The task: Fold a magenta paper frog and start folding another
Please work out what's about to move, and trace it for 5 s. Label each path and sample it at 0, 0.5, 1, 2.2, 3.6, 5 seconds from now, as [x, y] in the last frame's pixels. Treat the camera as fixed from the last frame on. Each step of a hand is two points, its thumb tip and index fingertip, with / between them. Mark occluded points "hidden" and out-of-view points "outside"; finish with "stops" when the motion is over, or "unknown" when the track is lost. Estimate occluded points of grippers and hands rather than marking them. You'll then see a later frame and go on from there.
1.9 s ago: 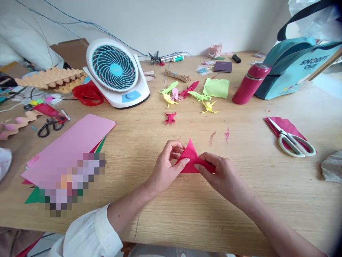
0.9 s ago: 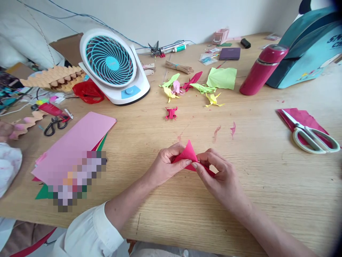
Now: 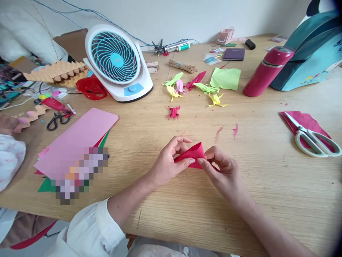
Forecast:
magenta folded paper triangle: [194, 155] [200, 150] [203, 153] [200, 156] [196, 155] [201, 156]
left hand: [196, 159]/[191, 145] [192, 152]/[189, 153] [194, 155]/[190, 157] [187, 149]/[185, 150] [194, 154]/[193, 150] [189, 151]/[185, 152]
right hand: [200, 160]/[203, 166] [207, 151]/[211, 156] [202, 156]/[201, 153] [202, 157]/[200, 153] [204, 155]/[205, 158] [206, 154]/[206, 151]

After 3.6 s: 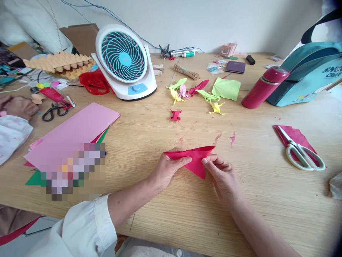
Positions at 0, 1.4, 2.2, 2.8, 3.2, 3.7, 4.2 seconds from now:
magenta folded paper triangle: [195, 159] [200, 160] [203, 161] [200, 167] [197, 170] [198, 171] [195, 175]
left hand: [193, 157]/[193, 154] [190, 154]/[185, 155] [192, 157]/[187, 161] [193, 166]/[194, 163] [191, 166]/[186, 173] [194, 167]/[195, 170] [192, 165]/[191, 172]
right hand: [204, 159]/[204, 162] [206, 159]/[205, 156] [209, 157]/[209, 157] [201, 162]/[205, 168] [199, 163]/[203, 170] [198, 165]/[202, 171] [198, 165]/[198, 166]

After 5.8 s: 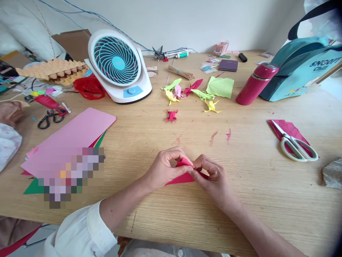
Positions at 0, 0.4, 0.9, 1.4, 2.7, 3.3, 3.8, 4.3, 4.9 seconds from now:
magenta folded paper triangle: [183, 174] [184, 172] [184, 169] [183, 170] [176, 178] [191, 164] [194, 171] [194, 178] [190, 168]
left hand: [194, 168]/[191, 168] [193, 167]/[189, 167] [193, 168]/[187, 171] [194, 168]/[188, 171] [186, 156]/[179, 162] [190, 165]/[187, 168] [190, 169]/[181, 173] [192, 175]/[180, 176] [191, 168]/[186, 167]
right hand: [189, 169]/[191, 175] [190, 169]/[189, 173] [190, 169]/[192, 174] [189, 171]/[192, 177] [185, 175]/[190, 182] [192, 166]/[195, 168] [199, 159]/[203, 165] [198, 159]/[201, 166] [190, 170]/[194, 173]

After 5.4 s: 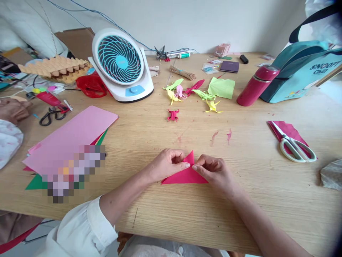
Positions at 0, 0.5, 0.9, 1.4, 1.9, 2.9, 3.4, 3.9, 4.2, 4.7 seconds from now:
magenta folded paper triangle: [187, 173] [189, 180] [189, 182] [189, 176] [200, 159] [191, 165] [194, 165] stops
left hand: [190, 164]/[177, 166] [191, 172]/[178, 171] [191, 174]/[179, 174] [193, 169]/[183, 170] [186, 156]/[180, 161] [180, 161]/[181, 160] [185, 169]/[193, 161] [192, 175]/[197, 160] [194, 179]/[197, 160] [190, 171]/[196, 161]
right hand: [192, 167]/[198, 172] [197, 159]/[200, 165] [195, 162]/[201, 168] [192, 167]/[192, 167] [206, 153]/[207, 153] [199, 166]/[193, 167] [200, 169]/[196, 172] [203, 164]/[200, 166] [203, 164]/[202, 170] [205, 162]/[200, 164]

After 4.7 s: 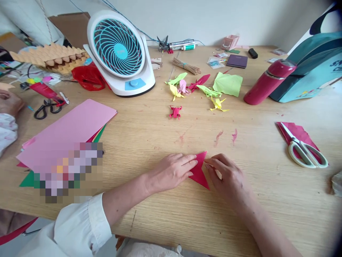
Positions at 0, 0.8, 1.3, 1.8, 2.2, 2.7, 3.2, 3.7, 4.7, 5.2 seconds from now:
magenta folded paper triangle: [199, 170] [192, 167] [191, 168] [192, 169] [195, 172] [194, 170] [193, 169] [192, 171] [194, 170] [196, 167]
left hand: [192, 173]/[199, 163] [180, 171]/[178, 160] [179, 175]/[173, 165] [180, 161]/[191, 160] [189, 171]/[192, 170] [191, 169]/[200, 165] [195, 166]/[198, 164] [196, 164]/[196, 163] [193, 160]/[191, 161] [193, 159]/[191, 156]
right hand: [209, 165]/[203, 166] [203, 170]/[198, 167] [202, 170]/[197, 169] [203, 170]/[197, 171] [206, 169]/[201, 171] [208, 171]/[203, 168] [208, 174]/[202, 168] [208, 171]/[201, 168] [204, 166]/[203, 169] [205, 164]/[204, 162]

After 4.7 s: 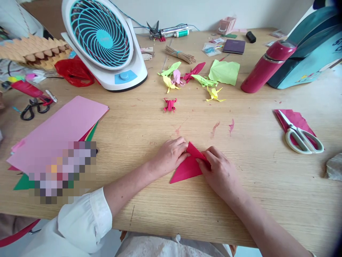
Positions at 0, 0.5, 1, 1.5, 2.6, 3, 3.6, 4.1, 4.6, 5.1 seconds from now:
magenta folded paper triangle: [190, 163] [193, 160] [194, 159] [198, 154] [200, 153] [205, 161] [200, 167] [196, 171] [191, 181] [201, 138]
left hand: [189, 153]/[187, 154] [189, 152]/[187, 150] [190, 159]/[192, 158] [189, 166]/[196, 159] [192, 174]/[197, 157] [185, 174]/[200, 166] [194, 158]/[195, 157] [194, 157]/[193, 161] [193, 165]/[189, 169] [201, 144]/[199, 135]
right hand: [200, 159]/[200, 162] [201, 157]/[201, 155] [204, 156]/[207, 145] [206, 155]/[208, 149] [216, 179]/[216, 156] [205, 146]/[201, 133] [212, 156]/[213, 159] [210, 159]/[206, 158] [201, 172]/[205, 176] [219, 146]/[220, 157]

